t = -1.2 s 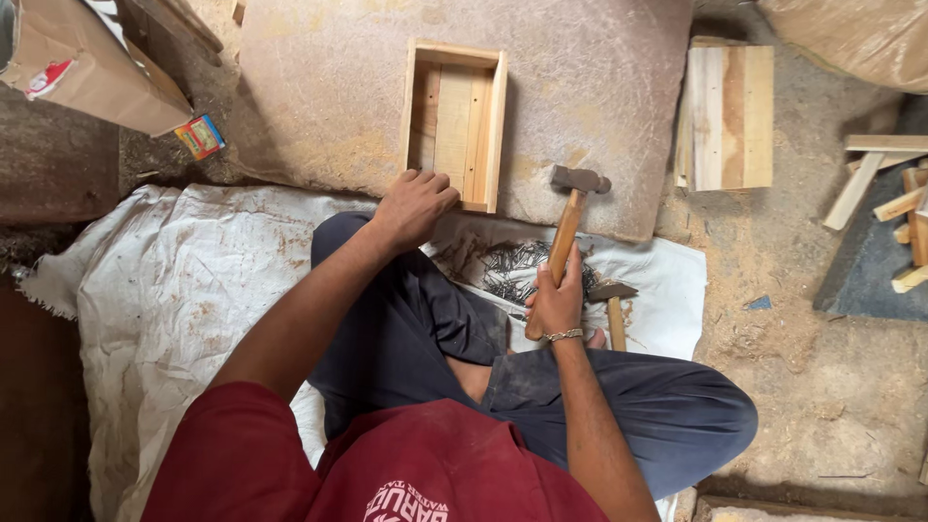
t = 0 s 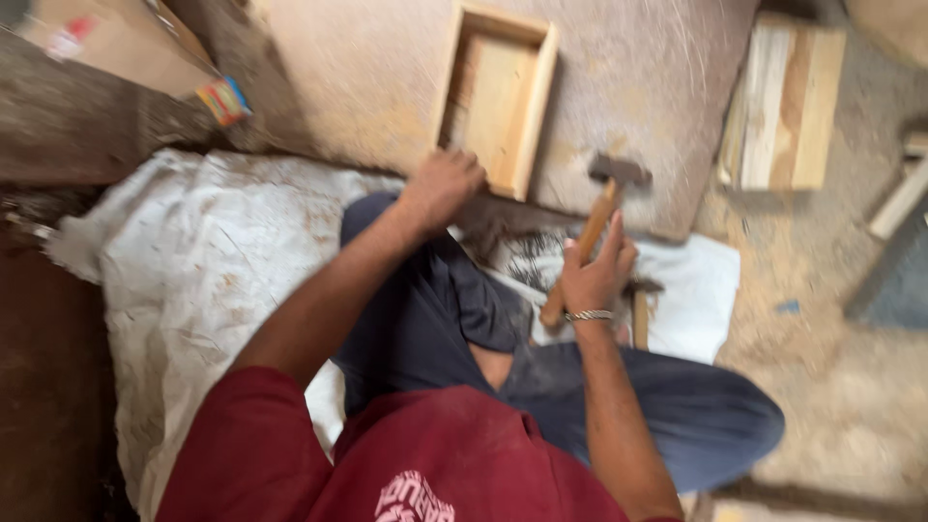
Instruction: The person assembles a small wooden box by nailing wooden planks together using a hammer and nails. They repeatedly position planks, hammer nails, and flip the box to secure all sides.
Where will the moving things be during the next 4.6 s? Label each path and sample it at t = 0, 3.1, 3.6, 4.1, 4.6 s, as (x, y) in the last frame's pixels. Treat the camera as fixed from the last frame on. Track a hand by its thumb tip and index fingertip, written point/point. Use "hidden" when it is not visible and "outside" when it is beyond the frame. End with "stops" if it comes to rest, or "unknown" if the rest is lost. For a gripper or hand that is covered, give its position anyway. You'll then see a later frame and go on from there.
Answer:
wooden box with plank bottom: (493, 104) outside hidden hidden hidden
open rectangular wooden frame: hidden outside (512, 194) (568, 227) (589, 209)
left hand: (463, 190)/(473, 180) outside (394, 191)/(420, 186) (444, 195)/(463, 201) (449, 187)/(474, 180)
right hand: (567, 241)/(612, 208) (551, 108)/(574, 91) (606, 246)/(606, 211) (627, 319)/(658, 262) (648, 327)/(694, 256)

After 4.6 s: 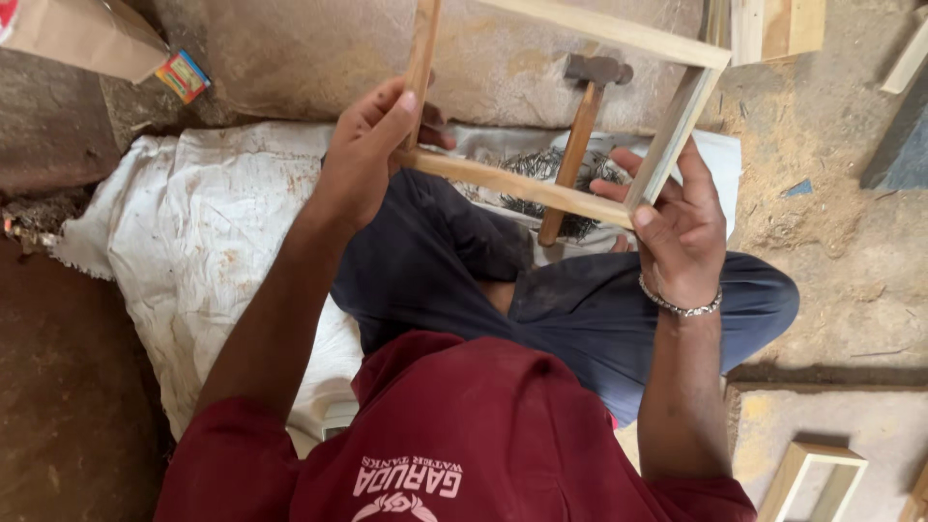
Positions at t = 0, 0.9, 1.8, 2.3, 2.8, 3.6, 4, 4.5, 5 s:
open rectangular wooden frame: (558, 99) (543, 233) (554, 223) (546, 219) (462, 16) stops
three-plank wooden panel: (777, 25) (777, 25) (777, 25) (777, 25) (777, 25) (777, 25) (777, 25) (794, 4) (658, 159)
left hand: (412, 103)/(438, 94) (420, 180)/(394, 175) (432, 170)/(409, 169) (430, 174)/(413, 164) (373, 52)/(376, 48) (373, 57)/(371, 29) (386, 129)/(378, 129) (388, 130)/(380, 131) (487, 116)/(487, 66)
right hand: (637, 209)/(678, 131) (640, 235)/(712, 211) (630, 220)/(710, 205) (623, 221)/(690, 191) (549, 72)/(546, 74) (552, 89)/(560, 59) (716, 49)/(774, 9) (734, 47)/outside (722, 211)/(658, 170)

